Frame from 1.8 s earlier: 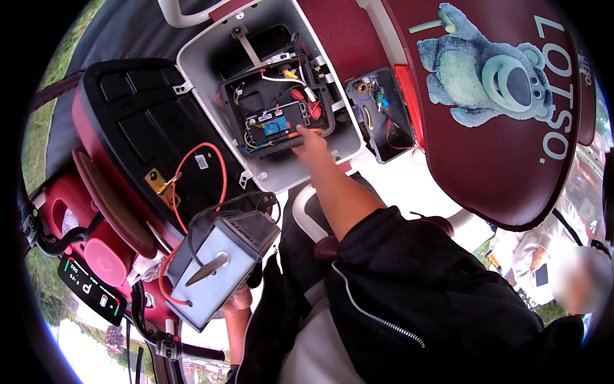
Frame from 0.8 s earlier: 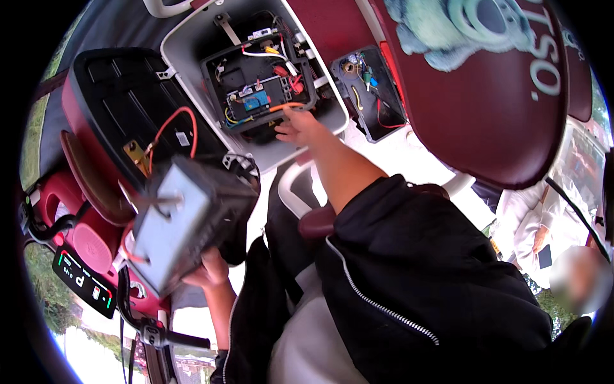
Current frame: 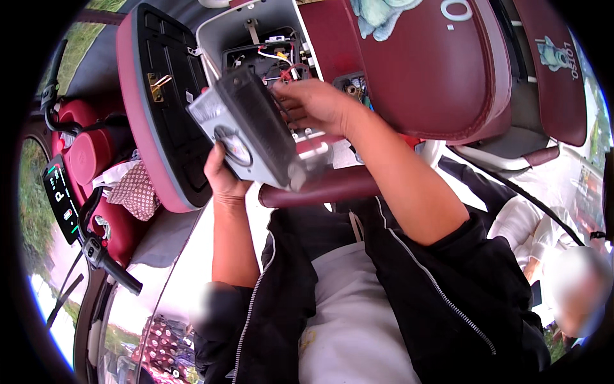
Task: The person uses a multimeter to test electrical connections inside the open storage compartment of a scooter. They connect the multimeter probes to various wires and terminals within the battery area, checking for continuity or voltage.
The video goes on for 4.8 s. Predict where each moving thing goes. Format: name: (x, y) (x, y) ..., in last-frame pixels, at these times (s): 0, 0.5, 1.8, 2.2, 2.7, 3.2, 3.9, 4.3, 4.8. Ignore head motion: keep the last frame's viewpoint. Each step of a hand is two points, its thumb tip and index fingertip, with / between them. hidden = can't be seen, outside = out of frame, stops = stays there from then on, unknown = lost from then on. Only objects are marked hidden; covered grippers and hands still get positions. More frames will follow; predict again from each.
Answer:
grey analog battery tester with leads: (246, 130) (220, 163) (260, 151) stops
left hand: (207, 146)/(232, 120) (218, 139)/(246, 116) (249, 145)/(252, 147) stops
right hand: (273, 87)/(270, 102) (261, 116)/(243, 114) (315, 128)/(318, 129) (313, 125)/(320, 124) (312, 130)/(317, 129) (315, 125)/(316, 128) (313, 127)/(316, 128) (313, 122)/(318, 124) (317, 125)/(317, 129)

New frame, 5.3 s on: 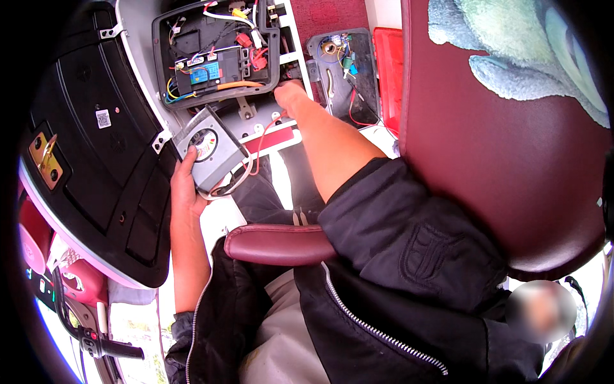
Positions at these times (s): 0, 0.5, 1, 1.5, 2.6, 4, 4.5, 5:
right hand: (280, 101)/(282, 99) (290, 107)/(289, 102) (281, 93)/(285, 92) (281, 96)/(285, 93) (283, 87)/(287, 83) (294, 82)/(302, 80) (296, 84)/(303, 83) (293, 82)/(295, 80)

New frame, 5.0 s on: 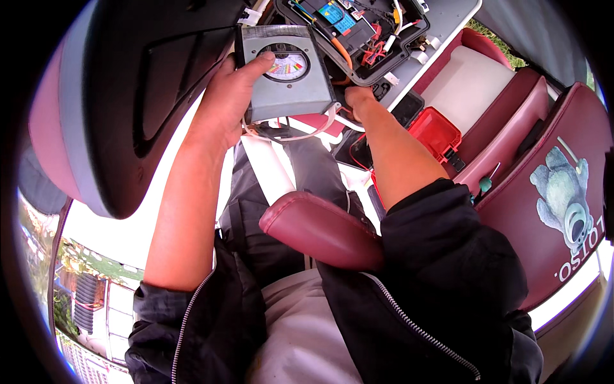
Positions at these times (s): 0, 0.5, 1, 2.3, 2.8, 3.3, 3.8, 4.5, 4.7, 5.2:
grey analog battery tester with leads: (285, 73) (286, 71) (284, 72) (287, 83) (269, 122) (270, 123) (271, 124) (262, 124) stops
left hand: (273, 56)/(271, 55) (273, 55)/(268, 55) (271, 53)/(268, 54) (279, 65)/(276, 66) (248, 108)/(250, 103) (248, 109)/(251, 105) (249, 110)/(252, 106) (230, 116)/(243, 116) stops
right hand: (349, 90)/(348, 88) (345, 90)/(348, 93) (346, 89)/(348, 96) (339, 92)/(337, 95) (279, 63)/(286, 67) (272, 55)/(275, 59) (276, 54)/(276, 52) (263, 58)/(260, 54) (260, 56)/(257, 53) (258, 55)/(257, 52)

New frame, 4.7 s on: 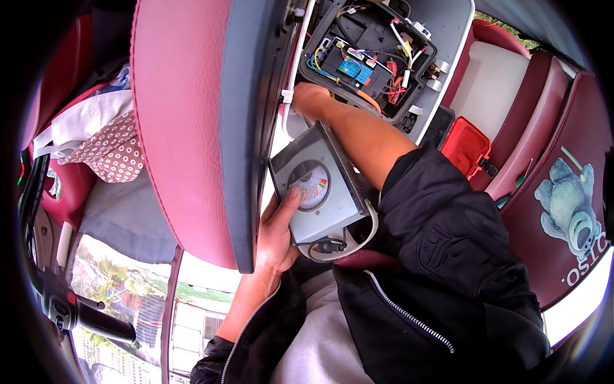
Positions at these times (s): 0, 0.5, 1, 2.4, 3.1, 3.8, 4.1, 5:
grey analog battery tester with leads: (317, 186) (317, 186) (318, 188) (348, 135) (343, 109) (334, 101) hidden hidden
left hand: (293, 188)/(303, 179) (296, 189)/(303, 178) (294, 191)/(301, 180) (326, 134)/(344, 133) (338, 127)/(354, 118) (331, 126)/(341, 117) (334, 121)/(342, 112) (319, 112)/(332, 108)
right hand: (302, 110)/(298, 106) (299, 108)/(297, 104) (311, 127)/(309, 122) (363, 119)/(352, 122) (347, 128)/(380, 110) (329, 122)/(356, 88) (333, 119)/(359, 87) (332, 100)/(345, 77)

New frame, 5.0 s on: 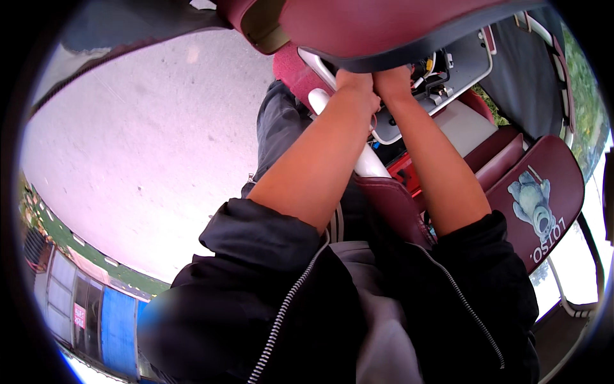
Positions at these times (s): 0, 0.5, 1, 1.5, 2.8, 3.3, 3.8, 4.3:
grey analog battery tester with leads: hidden (351, 60) (349, 62) (350, 61) (354, 62) (362, 65) (366, 72) (369, 80)
left hand: (358, 55)/(361, 63) (353, 61)/(340, 70) (353, 62)/(341, 73) (357, 63)/(343, 74) (355, 62)/(346, 74) (363, 66)/(349, 78) (370, 65)/(349, 80) (357, 69)/(344, 72)
right hand: (360, 60)/(378, 51) (395, 106)/(387, 111) (370, 116)/(369, 119) (365, 115)/(365, 116) (365, 113)/(366, 115) (369, 116)/(368, 117) (374, 113)/(371, 110) (365, 114)/(369, 110)

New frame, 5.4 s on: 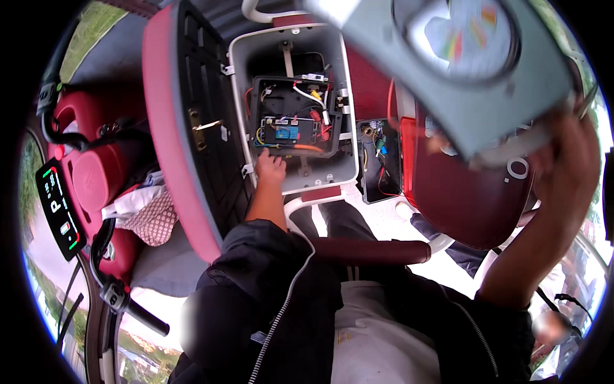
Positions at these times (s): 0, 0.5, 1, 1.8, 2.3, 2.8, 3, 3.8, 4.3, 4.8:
grey analog battery tester with leads: (465, 62) (387, 48) (384, 45) (399, 39) (399, 36) (365, 44) (322, 56) (274, 87) (269, 94) (271, 92)
black tray with controller and wiring: (293, 117) (291, 119) (289, 140) (293, 134) (303, 151) (295, 144) (298, 139) (290, 143) stops
left hand: (261, 150)/(267, 154) (272, 150)/(272, 146) (279, 175)/(280, 171) (290, 110)/(278, 104) (287, 126)/(283, 122) (293, 128)/(286, 121) (297, 123)/(291, 123) (296, 120)/(280, 104) stops
right hand: (542, 99)/(526, 83) (481, 44)/(464, 28) (491, 48)/(477, 31) (489, 49)/(478, 30) (483, 46)/(471, 28) (427, 45)/(416, 32) (358, 44)/(353, 37) (267, 66)/(257, 67) (255, 82)/(256, 80) (257, 80)/(257, 79)

